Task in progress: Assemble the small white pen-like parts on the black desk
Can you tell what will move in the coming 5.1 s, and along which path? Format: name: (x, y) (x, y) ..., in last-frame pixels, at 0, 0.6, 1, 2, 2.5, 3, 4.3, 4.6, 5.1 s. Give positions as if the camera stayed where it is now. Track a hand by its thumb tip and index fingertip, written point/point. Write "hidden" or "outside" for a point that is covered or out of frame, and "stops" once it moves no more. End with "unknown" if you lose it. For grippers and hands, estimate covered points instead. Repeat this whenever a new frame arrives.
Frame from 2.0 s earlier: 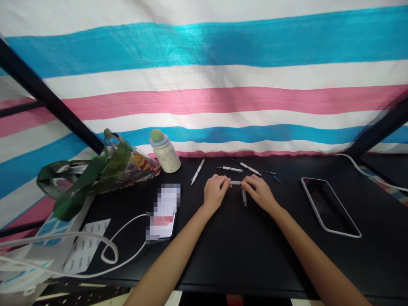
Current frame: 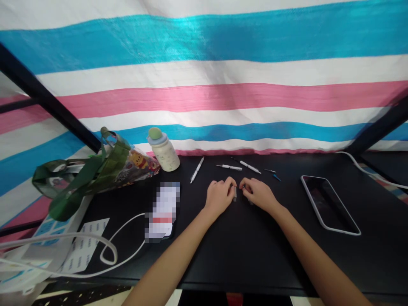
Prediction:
translucent gray pen barrel: (235, 195) (248, 195) stops
translucent gray pen barrel: (247, 193) (237, 182) (236, 182) stops
left hand: (233, 187)/(235, 187) (237, 186)/(239, 181) (236, 183)/(238, 182) (234, 183)/(237, 181) (234, 182)/(235, 183) (232, 181)/(234, 178) stops
right hand: (245, 190)/(242, 190) (245, 179)/(244, 178) (243, 180)/(245, 190) (242, 182)/(240, 182) (242, 183)/(242, 183) (243, 181)/(243, 180) (243, 181)/(241, 185) (241, 183)/(241, 182) (241, 183)/(242, 182)

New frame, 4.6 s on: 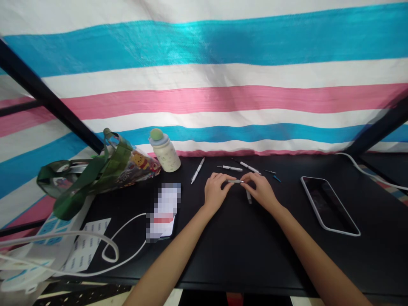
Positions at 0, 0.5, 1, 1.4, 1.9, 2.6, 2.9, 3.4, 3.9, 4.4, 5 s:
translucent gray pen barrel: (249, 196) (249, 196) (249, 196) (249, 196) (249, 196) (249, 196) (249, 196) (247, 192) (237, 184) stops
translucent gray pen barrel: (234, 181) (234, 181) (234, 181) (235, 181) (236, 182) (237, 186) (233, 189) (254, 200) stops

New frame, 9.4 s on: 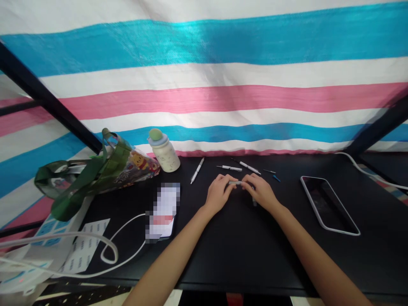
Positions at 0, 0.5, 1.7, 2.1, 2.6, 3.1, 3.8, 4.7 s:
translucent gray pen barrel: (235, 183) (234, 182) (232, 188) (233, 194) (241, 193) (241, 193) hidden hidden
translucent gray pen barrel: (254, 200) (254, 200) (254, 200) (252, 197) (245, 192) (240, 187) (237, 181) (236, 182)
left hand: (235, 184)/(238, 183) (234, 184)/(236, 183) (234, 191)/(237, 186) (234, 189)/(237, 187) (235, 185)/(237, 184) (240, 194)/(238, 191) (233, 183)/(235, 183) (232, 181)/(234, 184)
right hand: (242, 183)/(243, 189) (242, 183)/(242, 183) (248, 185)/(252, 185) (249, 186)/(248, 184) (245, 181)/(243, 180) (243, 181)/(242, 180) (243, 181)/(243, 186) (241, 183)/(242, 187)

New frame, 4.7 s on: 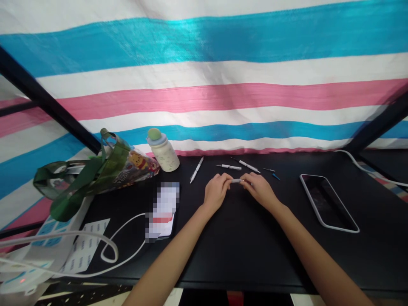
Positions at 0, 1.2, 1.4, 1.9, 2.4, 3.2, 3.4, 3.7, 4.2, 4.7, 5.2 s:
translucent gray pen barrel: (235, 181) (235, 180) (234, 181) (235, 181) (235, 181) (235, 181) (234, 180) (234, 181) (235, 183) (236, 183) (229, 191)
left hand: (231, 180)/(234, 183) (233, 182)/(235, 180) (233, 181)/(234, 180) (234, 182)/(234, 182) (234, 182)/(236, 181) (235, 183)/(236, 181) (233, 182)/(235, 180) (232, 183)/(235, 180) (235, 183)/(235, 183) (236, 187)/(235, 186) (235, 192)/(236, 192)
right hand: (241, 182)/(241, 185) (242, 180)/(240, 182) (241, 183)/(241, 183) (242, 183)/(243, 182) (243, 182)/(242, 182) (244, 179)/(244, 185) (243, 181)/(242, 181) (242, 182)/(243, 184) (243, 181)/(245, 188) (245, 179)/(245, 185) (249, 184)/(248, 184)

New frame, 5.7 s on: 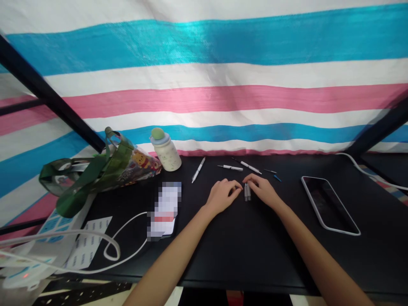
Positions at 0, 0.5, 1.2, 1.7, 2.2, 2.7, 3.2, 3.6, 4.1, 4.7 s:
translucent gray pen barrel: (249, 191) (242, 185) (238, 182) (240, 182) (238, 182) stops
left hand: (240, 190)/(242, 190) (242, 192)/(241, 186) (233, 182)/(237, 186) (235, 183)/(237, 185) (233, 182)/(236, 187) (234, 184)/(236, 181) stops
right hand: (249, 183)/(244, 183) (246, 179)/(243, 179) (245, 181)/(246, 189) (246, 180)/(251, 189) (244, 183)/(245, 186) (245, 182)/(243, 182) (245, 182)/(244, 184) (245, 182)/(244, 187) (245, 181)/(243, 184) (245, 182)/(242, 184)

